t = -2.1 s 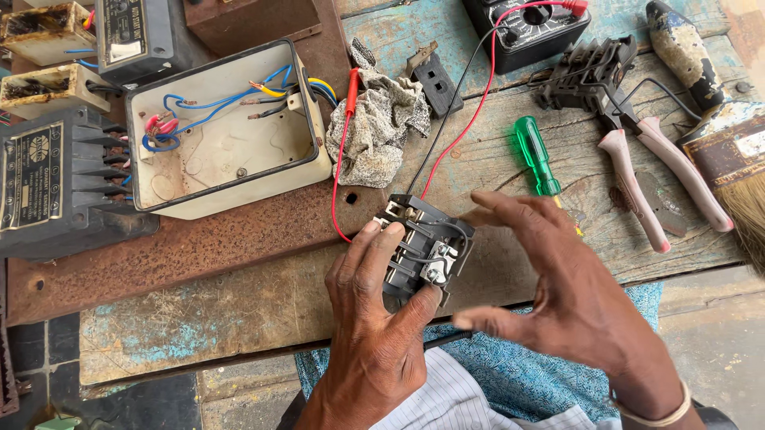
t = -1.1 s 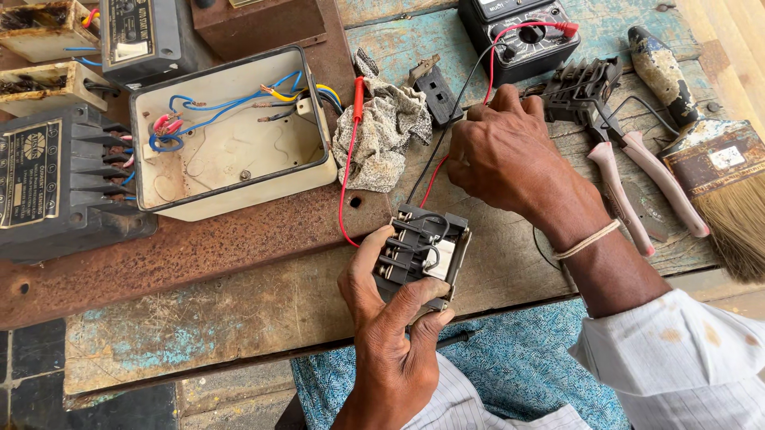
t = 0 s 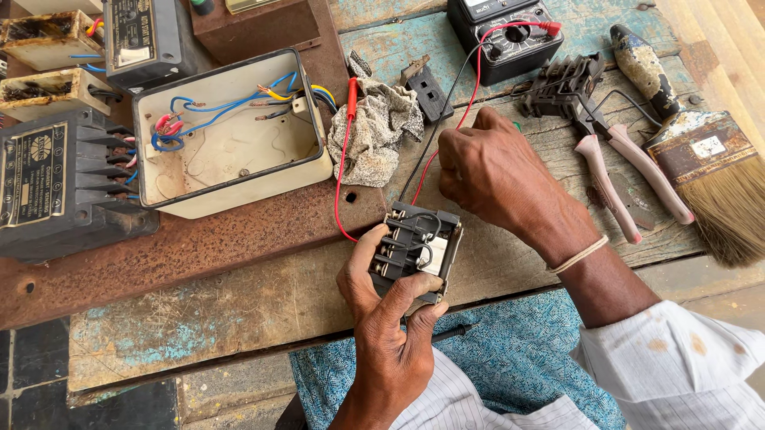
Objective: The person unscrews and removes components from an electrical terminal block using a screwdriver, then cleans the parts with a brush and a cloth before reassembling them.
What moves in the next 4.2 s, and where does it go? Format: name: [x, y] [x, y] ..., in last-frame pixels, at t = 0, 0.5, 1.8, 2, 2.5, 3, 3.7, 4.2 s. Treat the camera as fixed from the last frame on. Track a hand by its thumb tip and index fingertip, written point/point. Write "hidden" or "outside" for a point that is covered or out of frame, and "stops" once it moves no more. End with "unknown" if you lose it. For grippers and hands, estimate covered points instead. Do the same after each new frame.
right hand: [449, 173]/[463, 174] [468, 296]/[459, 285] [451, 312]/[460, 281] [451, 309]/[452, 287] [450, 307]/[455, 286] [451, 306]/[458, 288] [449, 315]/[455, 288] [451, 306]/[455, 284]

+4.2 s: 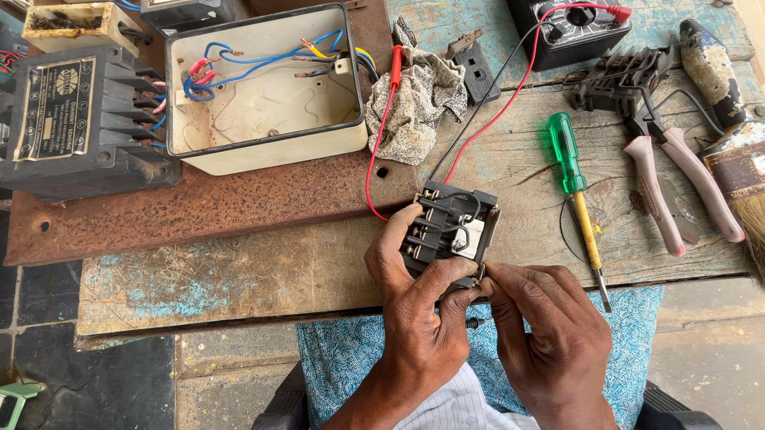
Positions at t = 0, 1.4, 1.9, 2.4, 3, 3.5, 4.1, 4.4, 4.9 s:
right hand: [485, 286]/[494, 264] [488, 280]/[488, 279] [484, 287]/[491, 276] [488, 285]/[500, 268] [485, 287]/[494, 271] stops

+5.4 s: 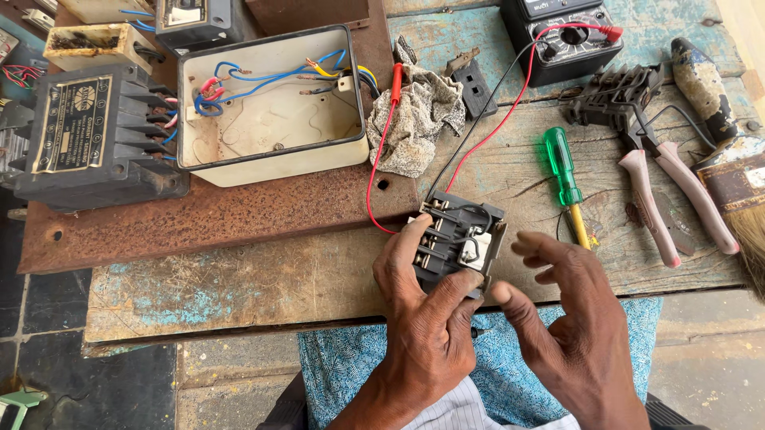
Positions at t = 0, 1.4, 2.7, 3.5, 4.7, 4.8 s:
black contactor terminal block: [457, 241] [339, 284] [323, 298] [329, 302] [342, 266] [344, 264]
black analog multimeter with leads: [562, 33] [562, 33] [562, 33] [562, 33] outside outside
left hand: [474, 292]/[479, 272] [360, 336]/[307, 227] [351, 330]/[297, 219] [369, 316]/[293, 224] [382, 304]/[304, 209] [383, 301]/[304, 209]
right hand: [490, 292]/[525, 235] [383, 327]/[379, 215] [362, 321]/[363, 215] [366, 318]/[367, 225] [510, 25]/outside [506, 26]/outside

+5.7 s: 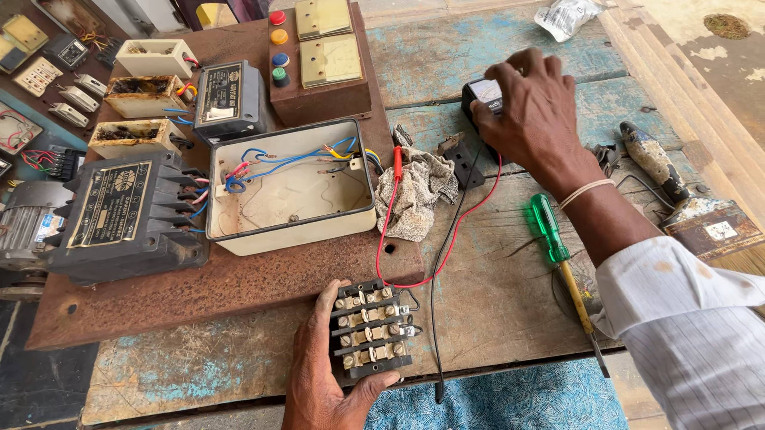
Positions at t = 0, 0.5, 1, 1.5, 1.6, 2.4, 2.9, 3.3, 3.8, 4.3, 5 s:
small black ribbed plastic cover: [464, 166] [449, 156] [527, 219] [519, 305] [515, 306] [506, 301] [515, 307] [554, 310] [566, 336] [583, 366] [454, 411]
wide worn paintbrush: [709, 227] [709, 227] [709, 227] [709, 227] [709, 227] [709, 227] [709, 227] [709, 227] [719, 239] outside outside
black analog multimeter with leads: [500, 117] [522, 115] stops
thin grey-brown scrap strip: [451, 142] [472, 157] [509, 183] [504, 275] [502, 274] [515, 255] [481, 311] stops
left hand: [399, 369]/[329, 285] [399, 369]/[331, 283] [384, 377]/[304, 293] [534, 371]/[477, 278] [540, 358]/[474, 263] [524, 346]/[477, 250] [535, 350]/[502, 250] [576, 304]/[576, 289] [563, 310]/[589, 308] [591, 341]/[617, 334] [400, 417]/[431, 410]
right hand: [475, 111]/[492, 77] [465, 176]/[445, 148] [503, 191]/[492, 155] [516, 287]/[502, 259] [518, 287]/[500, 259] [544, 252]/[548, 245] [521, 315]/[519, 277] [608, 310]/[590, 285] [687, 257]/[753, 209] outside outside

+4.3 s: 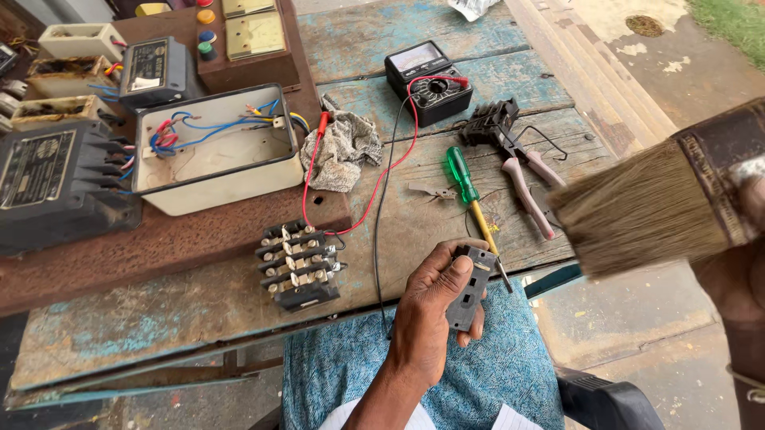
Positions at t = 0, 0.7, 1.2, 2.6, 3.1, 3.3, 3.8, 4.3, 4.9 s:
small black ribbed plastic cover: [470, 289] [362, 353] [277, 404] [169, 429] outside [138, 429] [129, 419] outside outside
wide worn paintbrush: [717, 179] [490, 377] [447, 408] [372, 429] [403, 360] [336, 386] outside outside outside
left hand: [460, 257]/[487, 255] [310, 343]/[339, 336] [240, 365]/[281, 343] [130, 412]/[153, 368] outside/[143, 401] [146, 421]/[149, 394] [148, 412]/[153, 401] outside/[117, 429] outside
right hand: [736, 176]/[696, 175] [475, 388]/[496, 328] [432, 418]/[448, 351] outside/[372, 362] [369, 402]/[382, 332] [325, 417]/[339, 343] outside/[304, 376] outside/[307, 390] outside/[318, 390]

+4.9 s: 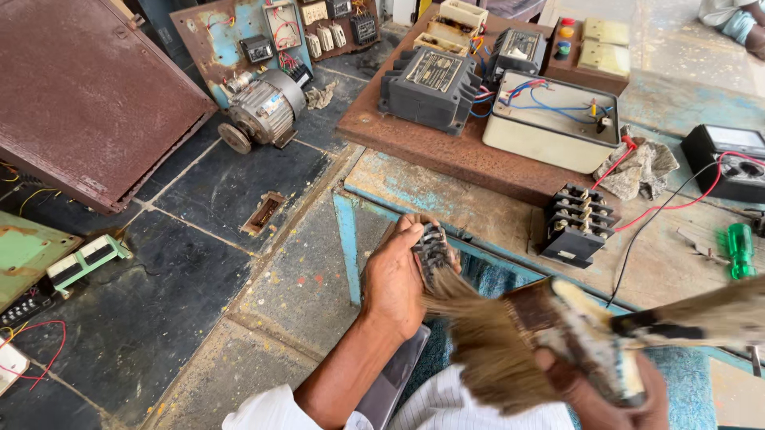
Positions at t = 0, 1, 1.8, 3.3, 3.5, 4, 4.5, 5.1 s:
small black ribbed plastic cover: [433, 254] [429, 256] hidden [456, 275] [436, 244] [427, 248] [423, 252] [423, 266]
wide worn paintbrush: [571, 340] [577, 309] [541, 298] [627, 293] [533, 333] [549, 331] [535, 322] [585, 317]
left hand: [416, 224]/[424, 223] [389, 212]/[416, 219] [422, 235]/[451, 217] [445, 217]/[463, 236] [427, 213]/[440, 227] [416, 219]/[431, 223] [414, 213]/[434, 242] [407, 202]/[430, 239]
right hand: [547, 354]/[562, 315] [547, 325]/[563, 290] [519, 315]/[528, 295] [596, 316]/[600, 295] [516, 352]/[523, 328] [531, 349]/[535, 321] [528, 345]/[534, 303] [535, 337]/[538, 309]

